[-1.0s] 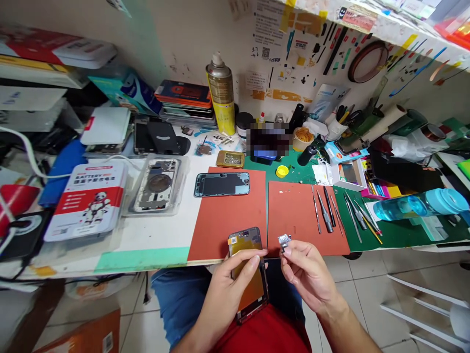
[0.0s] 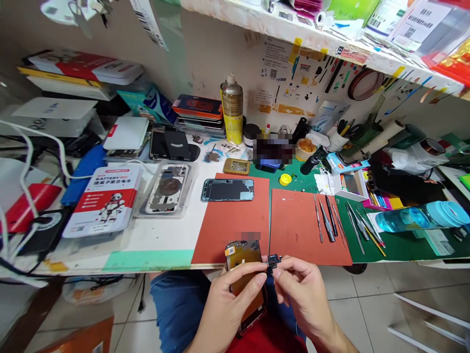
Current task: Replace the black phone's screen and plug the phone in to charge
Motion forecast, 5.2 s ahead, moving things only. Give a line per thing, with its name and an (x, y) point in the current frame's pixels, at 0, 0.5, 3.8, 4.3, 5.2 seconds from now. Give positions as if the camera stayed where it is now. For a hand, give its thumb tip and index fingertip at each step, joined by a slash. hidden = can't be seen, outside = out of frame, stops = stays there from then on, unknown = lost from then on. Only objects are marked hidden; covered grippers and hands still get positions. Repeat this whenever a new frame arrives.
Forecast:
phone screen with yellow backing: (245, 281) (246, 275) hidden hidden (280, 352)
small black earpiece flex module: (273, 261) (268, 266) hidden hidden (324, 312)
right hand: (272, 267)/(270, 278) (271, 287)/(264, 281) (244, 271)/(245, 272) (252, 270)/(253, 271) (331, 341)/(331, 337)

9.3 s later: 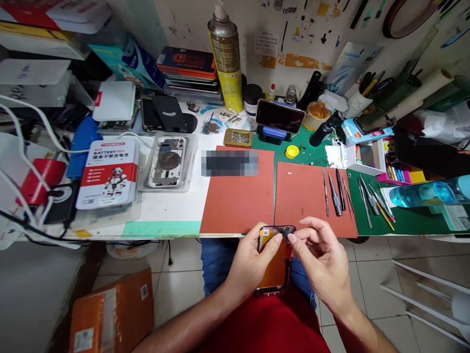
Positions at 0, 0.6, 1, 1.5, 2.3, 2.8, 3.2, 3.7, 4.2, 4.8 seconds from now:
right hand: (292, 236)/(298, 225) (293, 240)/(296, 232) (290, 232)/(291, 224) (288, 236)/(287, 241) (289, 226)/(290, 220) stops

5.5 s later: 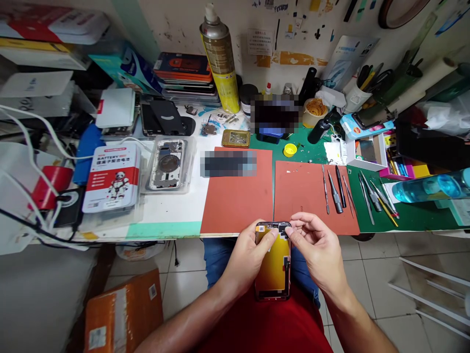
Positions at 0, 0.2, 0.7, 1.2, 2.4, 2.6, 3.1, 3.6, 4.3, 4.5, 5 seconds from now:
phone screen with yellow backing: (273, 261) (273, 261) (272, 261) (277, 245) (264, 208) (263, 208) (263, 206) (263, 206) (268, 208) stops
small black earpiece flex module: (282, 227) (282, 227) (282, 227) (289, 212) (282, 191) (281, 191) (281, 194) (281, 197) (284, 207) stops
left hand: (283, 227)/(274, 236) (282, 227)/(272, 236) (280, 229)/(272, 237) (267, 224)/(280, 223) (263, 223)/(258, 197) (260, 221)/(258, 197) (262, 218)/(258, 195) (258, 214)/(260, 195) (252, 214)/(269, 195) stops
right hand: (288, 227)/(291, 219) (287, 227)/(290, 219) (287, 226)/(290, 218) (294, 212)/(300, 204) (289, 188)/(291, 191) (289, 187)/(290, 190) (314, 171)/(308, 174) (319, 175)/(310, 174) (308, 209)/(304, 210) (308, 209)/(303, 211) (303, 208)/(298, 209)

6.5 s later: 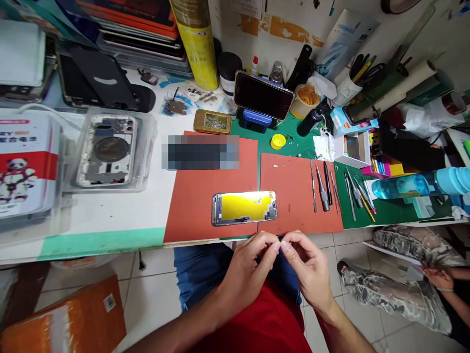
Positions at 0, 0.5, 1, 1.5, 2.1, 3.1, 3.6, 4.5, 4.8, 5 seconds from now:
silver screwdriver with red cap: (364, 196) (364, 196) (364, 196) (364, 196) (364, 196) (364, 196) (364, 196) (360, 191) (383, 189) (371, 177)
left hand: (277, 245)/(278, 257) (255, 229)/(269, 219) (259, 225)/(270, 212) (257, 224)/(270, 211) (259, 226)/(271, 207) (258, 221)/(271, 207) (252, 221)/(270, 207) (254, 221)/(270, 207) (261, 221)/(271, 208) (262, 222)/(271, 207)
right hand: (282, 244)/(279, 248) (280, 205)/(276, 211) (276, 205)/(271, 209) (275, 203)/(272, 208) (278, 199)/(276, 203) (322, 196)/(324, 197) (352, 202)/(346, 205) (368, 195)/(364, 197) (382, 186)/(383, 186) (379, 169)/(370, 175)

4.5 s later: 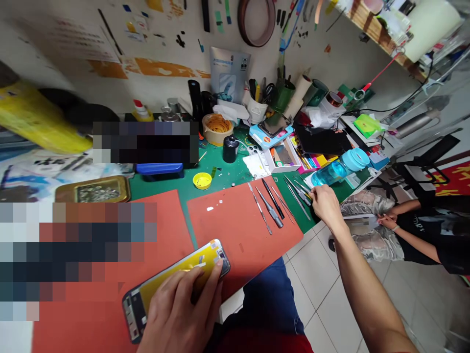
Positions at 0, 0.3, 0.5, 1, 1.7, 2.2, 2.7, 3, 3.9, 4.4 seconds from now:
silver screwdriver with red cap: (305, 191) (312, 192) (294, 191) (247, 196) (240, 257) (235, 271) (232, 274) (232, 277) (240, 272) (237, 274)
left hand: (207, 288)/(220, 262) (213, 287)/(220, 264) (215, 287)/(221, 262) (215, 290)/(221, 262) (224, 287)/(221, 263) (219, 288)/(220, 262) (216, 288)/(220, 263) (215, 288)/(220, 264) (221, 289)/(221, 263) (217, 289)/(221, 263)
right hand: (313, 192)/(310, 195) (312, 190)/(313, 187) (298, 183)/(297, 187) (247, 197)/(256, 178) (250, 248)/(258, 223) (245, 264)/(254, 238) (243, 267)/(251, 241) (244, 271)/(250, 244) (251, 266)/(259, 239) (248, 267)/(256, 241)

